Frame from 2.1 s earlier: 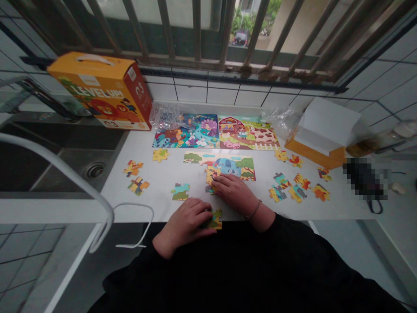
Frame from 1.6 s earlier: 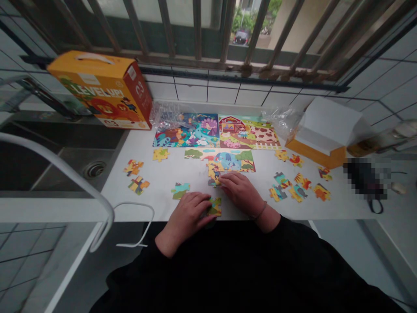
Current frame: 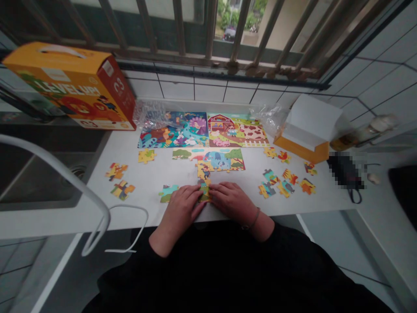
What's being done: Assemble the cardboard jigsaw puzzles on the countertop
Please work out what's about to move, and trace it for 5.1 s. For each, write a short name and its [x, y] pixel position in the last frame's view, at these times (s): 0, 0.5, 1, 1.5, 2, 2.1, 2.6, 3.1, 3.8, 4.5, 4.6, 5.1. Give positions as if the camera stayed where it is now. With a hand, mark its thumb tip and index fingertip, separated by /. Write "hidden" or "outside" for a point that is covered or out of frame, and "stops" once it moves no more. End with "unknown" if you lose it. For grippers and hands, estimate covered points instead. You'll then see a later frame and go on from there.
teal and green pond puzzle piece: [270, 177] [271, 175] [272, 173] [220, 187] [197, 197] [195, 198] [155, 197] [151, 197] stops
left hand: [204, 202]/[205, 194] [204, 203]/[205, 194] [199, 202]/[198, 203] [204, 208]/[199, 188] [198, 207]/[198, 191] [196, 208]/[196, 193] [160, 205]/[155, 191] [152, 204]/[155, 196] [155, 205]/[162, 196] [162, 197]/[163, 198] [164, 192]/[164, 195] [118, 178]/[119, 172]
right hand: [212, 201]/[207, 194] [270, 178]/[274, 173] [269, 177]/[272, 171] [225, 181]/[226, 181] [205, 190]/[206, 188] [206, 191]/[207, 190] [197, 206]/[195, 200] [173, 204]/[173, 196] [176, 200]/[167, 198] [173, 208]/[165, 199] [173, 209]/[165, 199] [183, 211]/[175, 197]

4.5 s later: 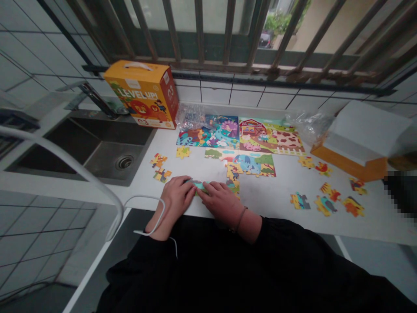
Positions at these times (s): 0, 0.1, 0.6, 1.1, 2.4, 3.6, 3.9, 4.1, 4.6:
orange and yellow animal puzzle piece: [158, 161] [158, 161] [162, 159] [160, 160] [189, 182] stops
yellow tree-trunk puzzle piece: [162, 176] [162, 176] [162, 176] [162, 176] [156, 174] [211, 169] [211, 171] [212, 170] [208, 165]
left hand: [195, 188]/[195, 189] [197, 184]/[196, 187] [162, 166]/[162, 162] [162, 164]/[154, 162] [161, 176]/[155, 175] [211, 164]/[216, 156] [213, 175]/[209, 169] [211, 175]/[215, 170] [207, 169]/[212, 163]
right hand: [203, 200]/[197, 191] [203, 201]/[197, 191] [213, 204]/[207, 190] [270, 214]/[266, 208] [279, 213]/[277, 207] stops

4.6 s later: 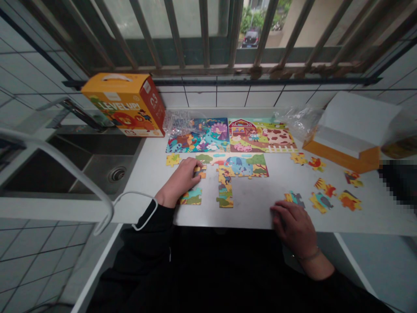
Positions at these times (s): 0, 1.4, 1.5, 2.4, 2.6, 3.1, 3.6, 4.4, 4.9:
yellow grass puzzle piece: [173, 159] [173, 159] [173, 159] [173, 159] [177, 159] [175, 163] [201, 176] [253, 200] [256, 197]
left hand: [198, 176]/[202, 169] [199, 175]/[205, 168] [198, 175]/[205, 169] [201, 176]/[206, 169] [175, 165]/[180, 155] [174, 170]/[172, 157] [201, 181]/[195, 173] [194, 194]/[191, 180] [180, 196]/[180, 180]
right hand: [276, 215]/[272, 209] [276, 214]/[272, 209] [276, 214]/[272, 209] [276, 215]/[272, 209] [276, 215]/[272, 209] [276, 215]/[272, 209] [276, 214]/[272, 209] [255, 209]/[254, 196] [258, 206]/[258, 194]

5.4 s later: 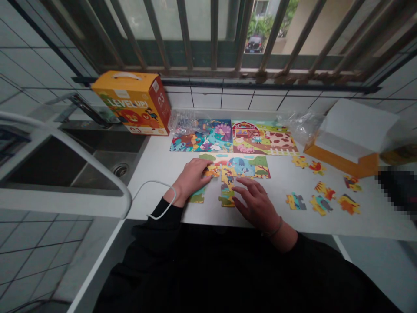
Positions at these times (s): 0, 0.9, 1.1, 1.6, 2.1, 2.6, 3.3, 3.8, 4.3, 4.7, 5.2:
teal and green pond puzzle piece: hidden hidden hidden hidden hidden [189, 194] [203, 198] [205, 197] [199, 191] [200, 193] [202, 197]
teal and green bush puzzle piece: [198, 197] [198, 197] [198, 197] [198, 197] [198, 197] [200, 193] [214, 198] [217, 196] [220, 196] [220, 196] [217, 197]
left hand: [211, 176]/[213, 165] [214, 173]/[215, 171] [215, 173]/[219, 169] [214, 176]/[222, 172] [212, 171]/[217, 165] [197, 203]/[194, 185] [209, 207]/[207, 192] [211, 205]/[211, 189] [219, 216]/[223, 196] [217, 219]/[224, 197] [203, 204]/[206, 187]
right hand: [235, 198]/[231, 189] [251, 208]/[248, 200] [251, 208]/[248, 201] [252, 207]/[248, 202] [258, 202]/[259, 190] [259, 202]/[261, 194] [259, 202]/[261, 195] [259, 202]/[261, 196] [259, 202]/[261, 197] [259, 202]/[260, 197] [229, 218]/[221, 203]

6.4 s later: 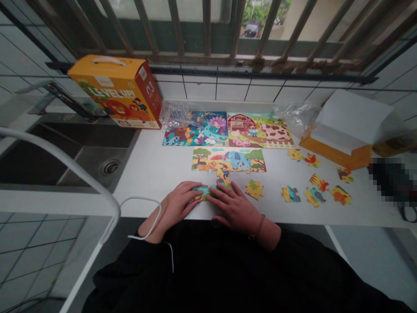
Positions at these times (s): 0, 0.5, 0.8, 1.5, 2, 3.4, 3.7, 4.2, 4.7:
yellow grass puzzle piece: [254, 189] [252, 188] [254, 187] [217, 188] [224, 194] [236, 191] [236, 191] [243, 191] [243, 191]
left hand: [200, 200]/[204, 194] [207, 203]/[211, 194] [211, 198]/[211, 195] [198, 193]/[197, 194] [197, 192]/[197, 193] [229, 206]/[234, 194] stops
right hand: [214, 219]/[206, 198] [243, 191]/[243, 180] [255, 194]/[257, 184] [218, 195]/[216, 183] [226, 201]/[225, 189] [242, 198]/[234, 194] [242, 200]/[234, 194] [258, 194]/[253, 181] [279, 195]/[290, 189]

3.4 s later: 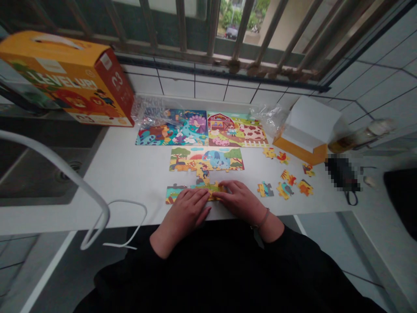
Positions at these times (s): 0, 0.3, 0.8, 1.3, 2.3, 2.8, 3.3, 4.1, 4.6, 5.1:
teal, gray and yellow puzzle piece: [265, 189] [265, 189] [265, 189] [262, 189] [232, 189] [178, 186] [174, 183] [175, 182] [176, 183] [178, 184]
left hand: [208, 207]/[213, 195] [208, 208]/[213, 195] [209, 208]/[214, 196] [209, 208]/[214, 196] [207, 209]/[211, 202] [172, 195]/[173, 192] [171, 193]/[172, 191] [174, 193]/[175, 188] [175, 194]/[175, 189] [175, 195]/[177, 193]
right hand: [221, 198]/[213, 194] [221, 200]/[213, 195] [236, 193]/[231, 180] [256, 192]/[265, 186] [233, 196]/[233, 183] [182, 187]/[181, 180] [177, 187]/[177, 182] [179, 197]/[174, 187] [183, 204]/[180, 192] [185, 208]/[181, 193]

